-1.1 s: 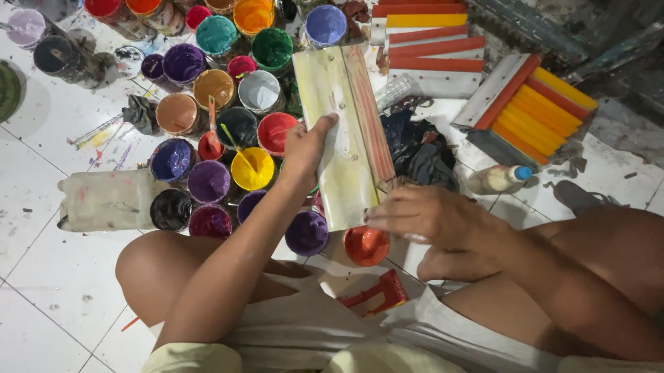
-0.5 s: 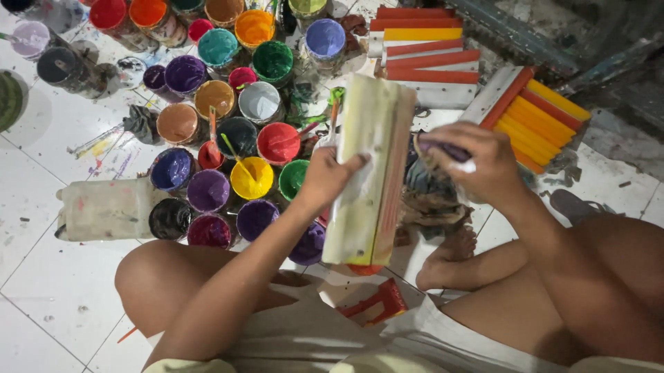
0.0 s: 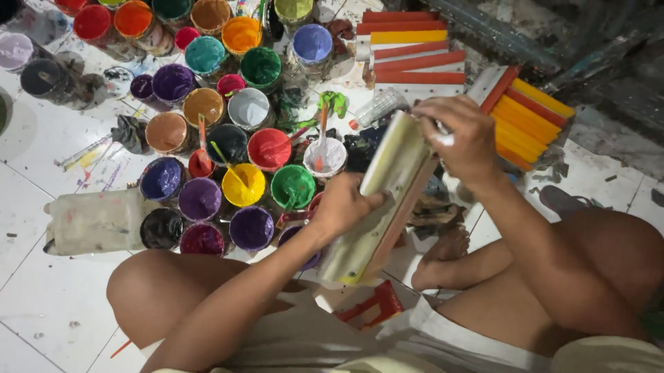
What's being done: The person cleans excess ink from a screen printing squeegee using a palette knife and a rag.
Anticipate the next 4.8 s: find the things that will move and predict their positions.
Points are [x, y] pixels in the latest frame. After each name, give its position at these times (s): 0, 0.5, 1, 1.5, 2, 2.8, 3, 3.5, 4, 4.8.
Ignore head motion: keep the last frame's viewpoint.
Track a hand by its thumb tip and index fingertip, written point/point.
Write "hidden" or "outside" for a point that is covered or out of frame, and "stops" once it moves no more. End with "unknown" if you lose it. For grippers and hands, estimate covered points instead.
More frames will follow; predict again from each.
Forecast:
metal-handled squeegee with ink-stained blade: [380, 199] [381, 174] [345, 171] [346, 186] [337, 172] [336, 154] [347, 171] [320, 174] [321, 187] [331, 190]
small purple-stained rag: [436, 130] [451, 136] [449, 129] [411, 196] [385, 219] [394, 191] [401, 149] [396, 89] [366, 141] [361, 176]
left hand: [383, 201]/[376, 196] [373, 192]/[363, 183] [348, 149]/[355, 162] [355, 158]/[362, 175] [343, 147]/[353, 164] [332, 129]/[342, 144] [345, 143]/[354, 157] [330, 170]/[340, 171] [361, 182]/[361, 177] [365, 192]/[366, 186]
right hand: [423, 118]/[419, 115] [442, 124]/[433, 117] [445, 111]/[448, 100] [388, 166]/[379, 162] [377, 207]/[359, 199] [384, 176]/[372, 173] [388, 129]/[382, 128] [393, 82]/[394, 52] [362, 125]/[345, 127] [353, 163]/[336, 170]

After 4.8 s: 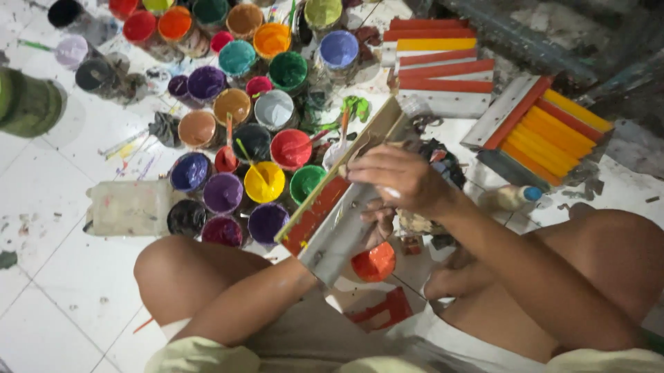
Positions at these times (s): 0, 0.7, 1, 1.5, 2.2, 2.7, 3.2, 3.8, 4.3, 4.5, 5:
metal-handled squeegee with ink-stained blade: [345, 194] [359, 197] [364, 203] [383, 202] [383, 192] [377, 199] [364, 187] [379, 189] [347, 184] [347, 183] [317, 176]
small purple-stained rag: [373, 182] [379, 199] [377, 209] [380, 209] [370, 211] [371, 199] [374, 196] [434, 153] [378, 186] [403, 156] [434, 157]
left hand: [379, 198]/[380, 192] [385, 198]/[393, 194] [380, 193]/[389, 191] [350, 207]/[359, 211] [348, 214]/[358, 222] [373, 162]/[389, 176] [361, 157]/[385, 169] [367, 157]/[395, 164] [372, 180]/[381, 183] [382, 182]/[389, 185] [355, 186]/[358, 180]
right hand: [367, 169]/[349, 175] [369, 188]/[356, 188] [371, 205]/[353, 197] [388, 251]/[362, 225] [377, 237]/[354, 230] [371, 203]/[354, 200] [372, 206]/[362, 201] [411, 136]/[403, 134] [372, 176]/[359, 177] [398, 143]/[394, 131] [436, 163]/[430, 127]

